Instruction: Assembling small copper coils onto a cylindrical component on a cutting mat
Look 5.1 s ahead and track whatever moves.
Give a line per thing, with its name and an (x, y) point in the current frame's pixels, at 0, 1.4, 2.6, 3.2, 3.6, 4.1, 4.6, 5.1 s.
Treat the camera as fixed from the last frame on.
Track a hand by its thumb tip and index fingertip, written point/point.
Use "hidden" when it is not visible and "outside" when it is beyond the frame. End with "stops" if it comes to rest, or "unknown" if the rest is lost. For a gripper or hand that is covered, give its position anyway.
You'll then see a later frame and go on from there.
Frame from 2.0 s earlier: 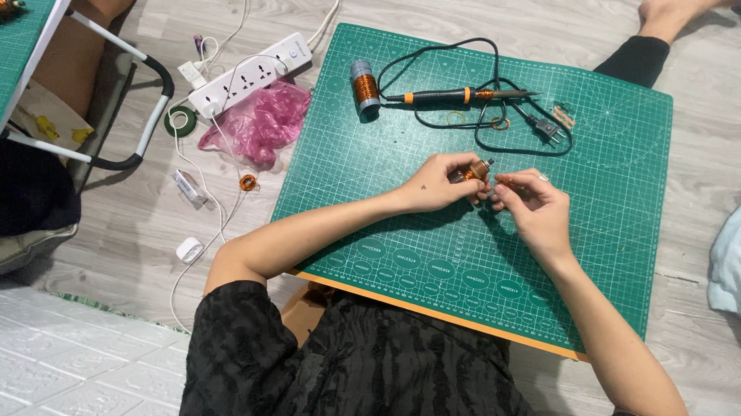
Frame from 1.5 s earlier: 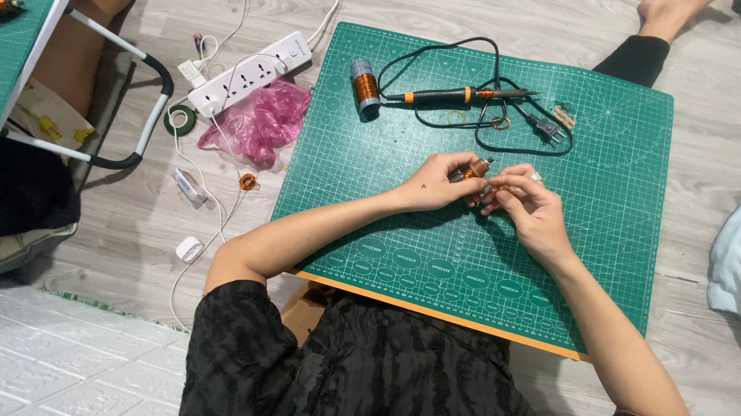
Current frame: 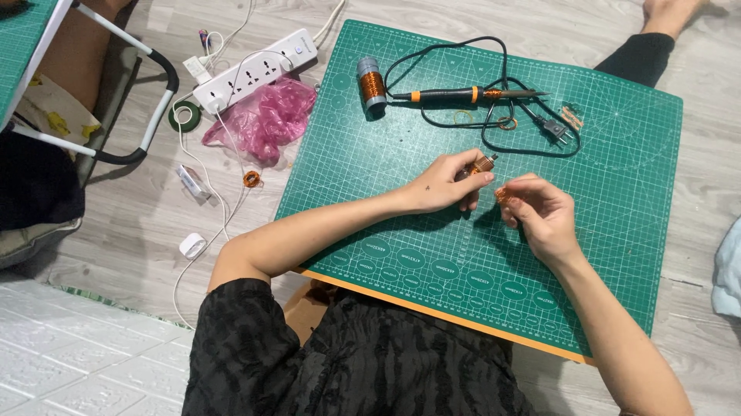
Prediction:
dark cylindrical component with copper winding: (476, 170) (472, 177) (469, 175) (470, 176) (471, 177) (468, 174) (460, 160) (459, 159)
tangle of thin copper wire: (502, 195) (502, 206) (510, 207) (509, 206) (509, 208) (512, 199) (504, 179) (490, 207)
left hand: (491, 176)/(488, 182) (491, 197)/(488, 184) (490, 196)/(491, 182) (489, 195)/(490, 182) (490, 196)/(491, 182) (489, 193)/(488, 181) (490, 175)/(482, 164) (488, 173)/(482, 162)
right hand: (509, 198)/(507, 185) (483, 204)/(498, 196) (482, 200)/(488, 196) (486, 200)/(493, 197) (484, 201)/(495, 186) (495, 192)/(502, 180) (509, 183)/(518, 177) (499, 206)/(493, 196)

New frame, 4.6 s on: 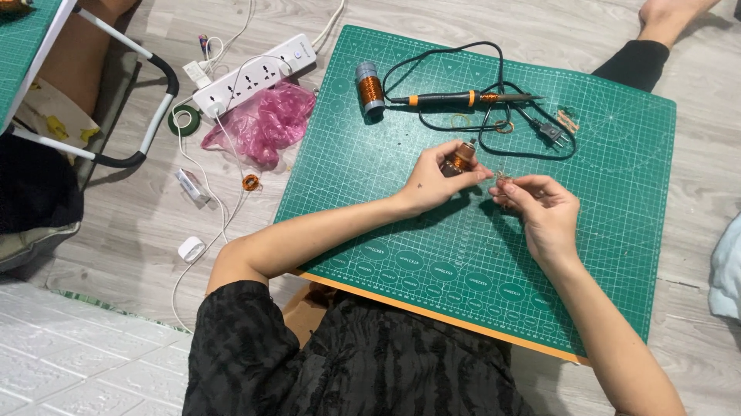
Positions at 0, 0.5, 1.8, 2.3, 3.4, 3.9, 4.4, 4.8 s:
tangle of thin copper wire: (501, 181) (487, 209) (520, 196) (510, 194) (497, 195) (500, 184) (533, 173) (536, 177)
left hand: (487, 178)/(479, 167) (485, 176)/(480, 165) (489, 197)/(479, 172) (488, 199)/(480, 177) (486, 188)/(475, 170) (487, 183)/(471, 163) (487, 191)/(473, 171) (486, 183)/(472, 168)
right hand: (506, 186)/(515, 180) (496, 209)/(490, 199) (499, 198)/(516, 179) (513, 183)/(519, 169) (504, 202)/(506, 193) (503, 192)/(509, 179) (535, 183)/(537, 165) (539, 181)/(542, 161)

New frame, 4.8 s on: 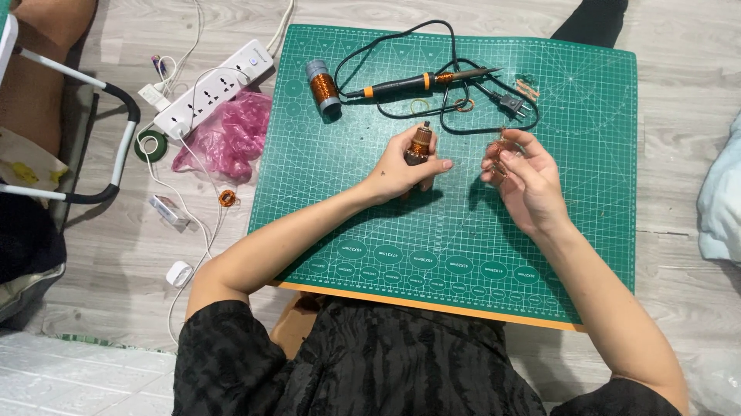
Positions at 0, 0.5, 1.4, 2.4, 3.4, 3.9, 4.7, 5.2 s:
dark cylindrical component with copper winding: (417, 150) (417, 150) (407, 147) (406, 145) (403, 141) (404, 142) (431, 156) (445, 163)
tangle of thin copper wire: (500, 150) (492, 143) (469, 204) (516, 151) (557, 104) (560, 103) (501, 128) (495, 137)
left hand: (450, 165)/(434, 152) (447, 163)/(433, 149) (440, 143)/(424, 137) (435, 144)/(422, 137) (433, 138)/(415, 134) (434, 140)/(416, 135) (466, 180)/(456, 155) (470, 167)/(486, 144)
right hand: (503, 154)/(504, 133) (485, 165)/(497, 135) (481, 202)/(476, 195) (522, 162)/(534, 149) (554, 132)/(571, 115) (552, 129)/(566, 116) (505, 151)/(514, 132) (498, 154)/(505, 137)

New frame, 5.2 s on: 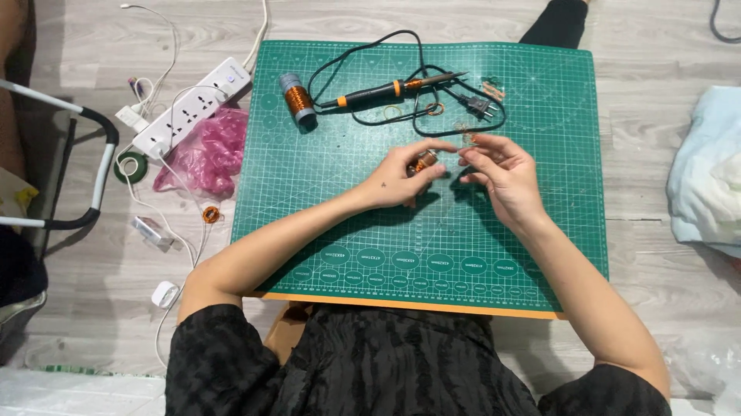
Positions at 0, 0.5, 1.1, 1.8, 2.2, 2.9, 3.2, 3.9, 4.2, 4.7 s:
dark cylindrical component with copper winding: (419, 165) (424, 170) (419, 164) (411, 159) (409, 158) (413, 163) (413, 163) (394, 143) stops
tangle of thin copper wire: (465, 138) (470, 136) (452, 157) (438, 180) (418, 199) (451, 139) (463, 117) (441, 189) (462, 159) (440, 152)
left hand: (443, 167)/(457, 145) (449, 182)/(447, 177) (445, 172)/(440, 174) (440, 171)/(437, 171) (438, 168)/(434, 169) (440, 180)/(437, 174) (439, 175)/(438, 171) (421, 136)/(421, 136) (420, 138)/(420, 138) (425, 144)/(426, 142)
right hand: (470, 154)/(475, 137) (472, 154)/(478, 137) (461, 166)/(458, 139) (442, 183)/(445, 176) (442, 184)/(433, 184) (461, 166)/(452, 153) (473, 152)/(466, 132) (470, 175)/(459, 177) (498, 154)/(478, 147) (483, 156)/(460, 154)

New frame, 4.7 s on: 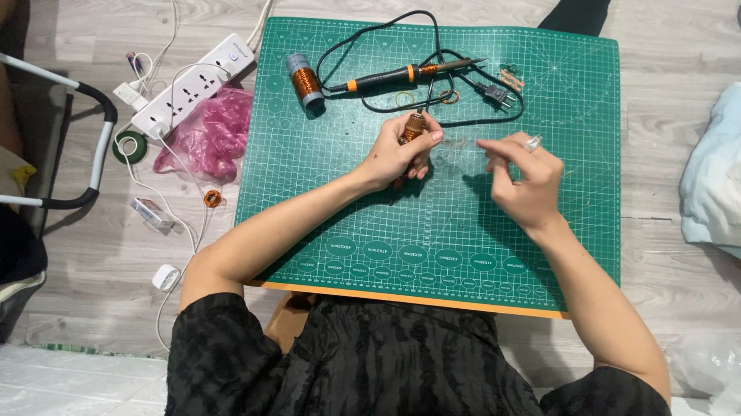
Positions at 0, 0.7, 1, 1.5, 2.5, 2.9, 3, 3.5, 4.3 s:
dark cylindrical component with copper winding: (410, 136) (434, 165) (433, 163) (380, 109) (426, 156) (399, 130) (389, 116) (373, 107) (413, 182)
tangle of thin copper wire: (456, 143) (465, 129) (494, 121) (458, 172) (538, 170) (567, 170) (578, 169) hidden hidden
left hand: (439, 133)/(441, 132) (460, 181)/(459, 182) (456, 177)/(455, 175) (402, 98)/(405, 100) (454, 159)/(452, 154) (420, 121)/(426, 115) (408, 103)/(414, 98) (392, 88)/(395, 92) (440, 183)/(438, 179)
right hand: (501, 149)/(477, 146) (506, 139)/(495, 124) (515, 133)/(513, 124) (487, 181)/(487, 187) (470, 163)/(465, 147) (516, 148)/(499, 136) (529, 153)/(510, 135) (554, 150)/(556, 133) (462, 181)/(443, 181)

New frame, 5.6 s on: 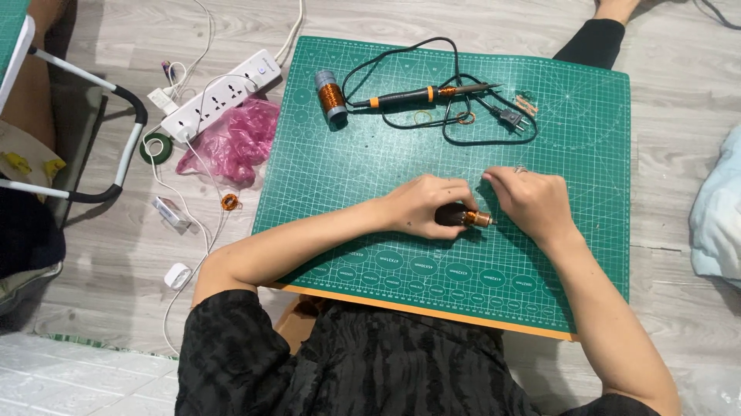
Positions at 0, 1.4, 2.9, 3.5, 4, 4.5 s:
dark cylindrical component with copper winding: (459, 216) (460, 175) (473, 202) (467, 186) (468, 182) (465, 191)
tangle of thin copper wire: hidden (646, 224) (603, 225) (601, 221) (588, 222) (584, 195)
left hand: (463, 228)/(471, 211) (473, 184)/(477, 164) (476, 214)/(480, 194) (472, 195)/(473, 177) (474, 194)/(479, 174) (474, 205)/(480, 172)
right hand: (492, 175)/(492, 176) (488, 183)/(487, 193) (485, 180)/(487, 182) (481, 182)/(488, 188) (494, 186)/(482, 179) (485, 186)/(488, 186)

